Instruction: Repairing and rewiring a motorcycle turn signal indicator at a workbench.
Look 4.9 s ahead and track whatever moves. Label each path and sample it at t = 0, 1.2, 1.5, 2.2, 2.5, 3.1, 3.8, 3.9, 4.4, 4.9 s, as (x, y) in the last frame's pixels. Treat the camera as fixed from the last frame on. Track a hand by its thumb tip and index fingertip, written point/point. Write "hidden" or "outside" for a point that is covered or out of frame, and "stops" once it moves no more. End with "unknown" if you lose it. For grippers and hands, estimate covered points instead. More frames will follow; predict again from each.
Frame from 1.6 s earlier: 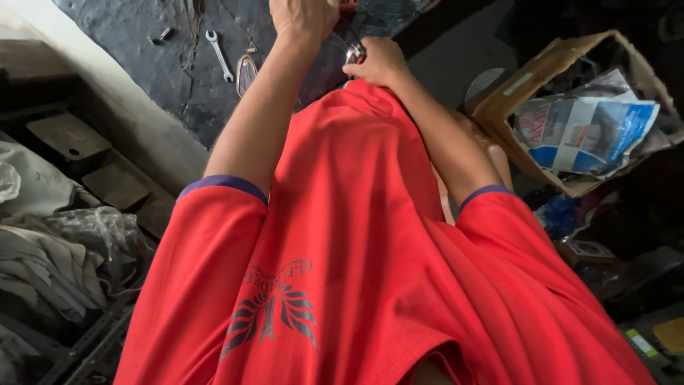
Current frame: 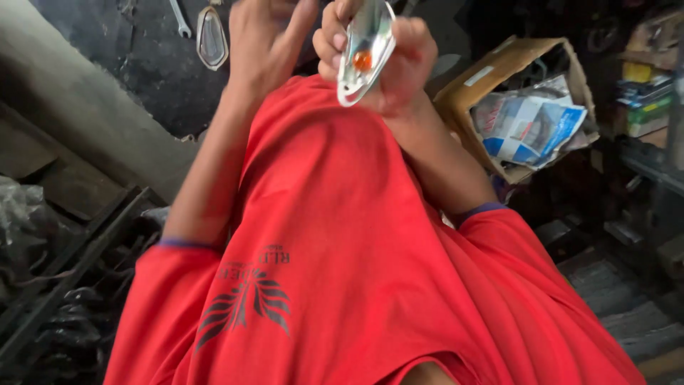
chrome turn signal reflector with amber bulb and wires: (366, 51) (305, 185) (293, 185) (193, 221) (186, 233) (195, 243) (207, 259) (206, 253) (70, 158) (16, 61)
right hand: (404, 24)/(349, 28) (395, 237)/(309, 92) (379, 227)/(297, 61) (307, 295)/(220, 127) (300, 334)/(201, 162) (322, 294)/(207, 103) (303, 235)/(171, 51) (319, 233)/(157, 38) (281, 161)/(232, 121) (326, 96)/(322, 69)

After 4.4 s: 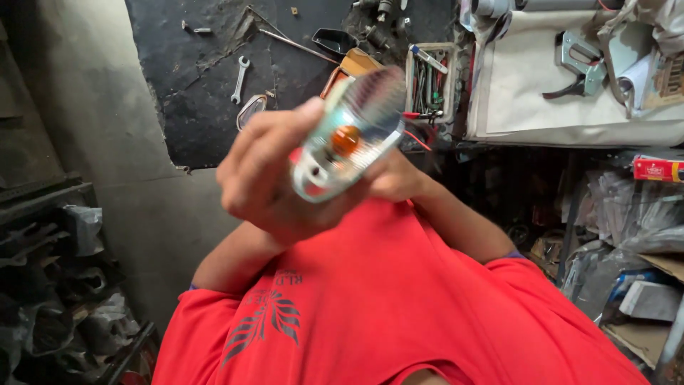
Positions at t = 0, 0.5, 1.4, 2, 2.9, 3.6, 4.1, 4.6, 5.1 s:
chrome turn signal reflector with amber bulb and wires: (349, 134) (289, 72) (345, 131) (349, 144) (360, 139) (337, 164) (349, 171) (364, 171) (401, 162)
left hand: (374, 160)/(315, 106) (305, 108)/(260, 58) (352, 145)/(333, 110) (365, 161)/(341, 119) (385, 157)/(348, 125) (359, 183)/(325, 153) (366, 192)/(348, 154) (377, 189)/(359, 152) (412, 183)/(388, 141)
right hand: (347, 197)/(327, 157) (365, 169)/(363, 151) (352, 150)/(361, 121) (351, 150)/(357, 130) (361, 136)/(364, 120) (340, 171)/(339, 154) (356, 184)/(355, 162) (365, 186)/(370, 166) (400, 164)/(406, 159)

